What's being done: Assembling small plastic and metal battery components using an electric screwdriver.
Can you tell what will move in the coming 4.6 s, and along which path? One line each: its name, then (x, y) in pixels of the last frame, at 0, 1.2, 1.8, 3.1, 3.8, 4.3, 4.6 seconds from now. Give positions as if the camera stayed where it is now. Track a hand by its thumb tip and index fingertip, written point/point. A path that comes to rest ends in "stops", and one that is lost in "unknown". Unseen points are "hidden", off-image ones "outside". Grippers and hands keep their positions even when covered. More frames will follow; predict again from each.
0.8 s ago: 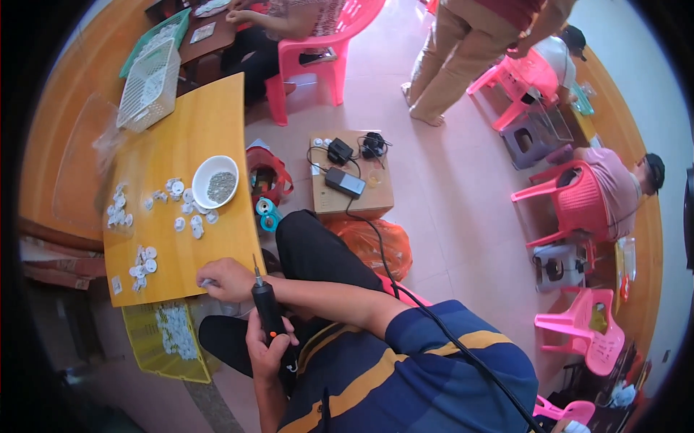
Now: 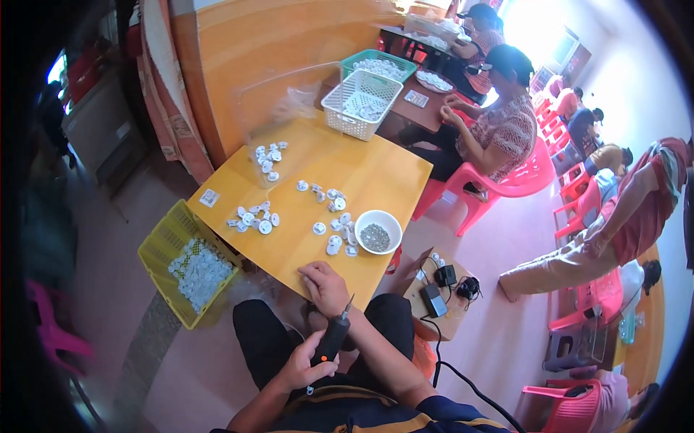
black electric screwdriver: (332, 339) (307, 333) (333, 340) (353, 349) (369, 340) (364, 335) (373, 353)
left hand: (336, 366)/(338, 334) (314, 359)/(308, 326) (340, 366)/(338, 333) (355, 376)/(352, 342) (369, 367)/(366, 332) (363, 364)/(359, 330) (367, 376)/(373, 340)
right hand: (307, 279)/(302, 270) (287, 240)/(281, 226) (324, 246)/(320, 234) (373, 215)/(375, 212) (368, 217)/(373, 216) (366, 220)/(367, 219) (328, 251)/(331, 252)

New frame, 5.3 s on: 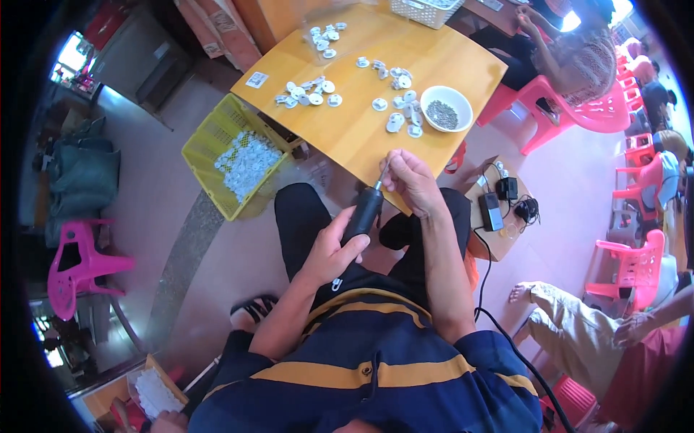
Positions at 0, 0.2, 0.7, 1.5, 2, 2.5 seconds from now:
black electric screwdriver: (362, 216) (364, 218) (353, 240) (356, 232) (362, 214) (366, 211)
tiny metal screw: (386, 168) (387, 172) (378, 182) (375, 179) (386, 157) (388, 157)
left hand: (366, 239)/(367, 211) (368, 240)/(369, 211) (347, 239)/(366, 228) (353, 234)/(366, 225) (365, 228)/(368, 203) (370, 232)/(370, 207)
right hand: (396, 156)/(389, 162) (394, 155)/(388, 164) (381, 166)/(378, 176) (377, 167)/(374, 173) (413, 155)/(411, 148) (424, 146)/(425, 133)

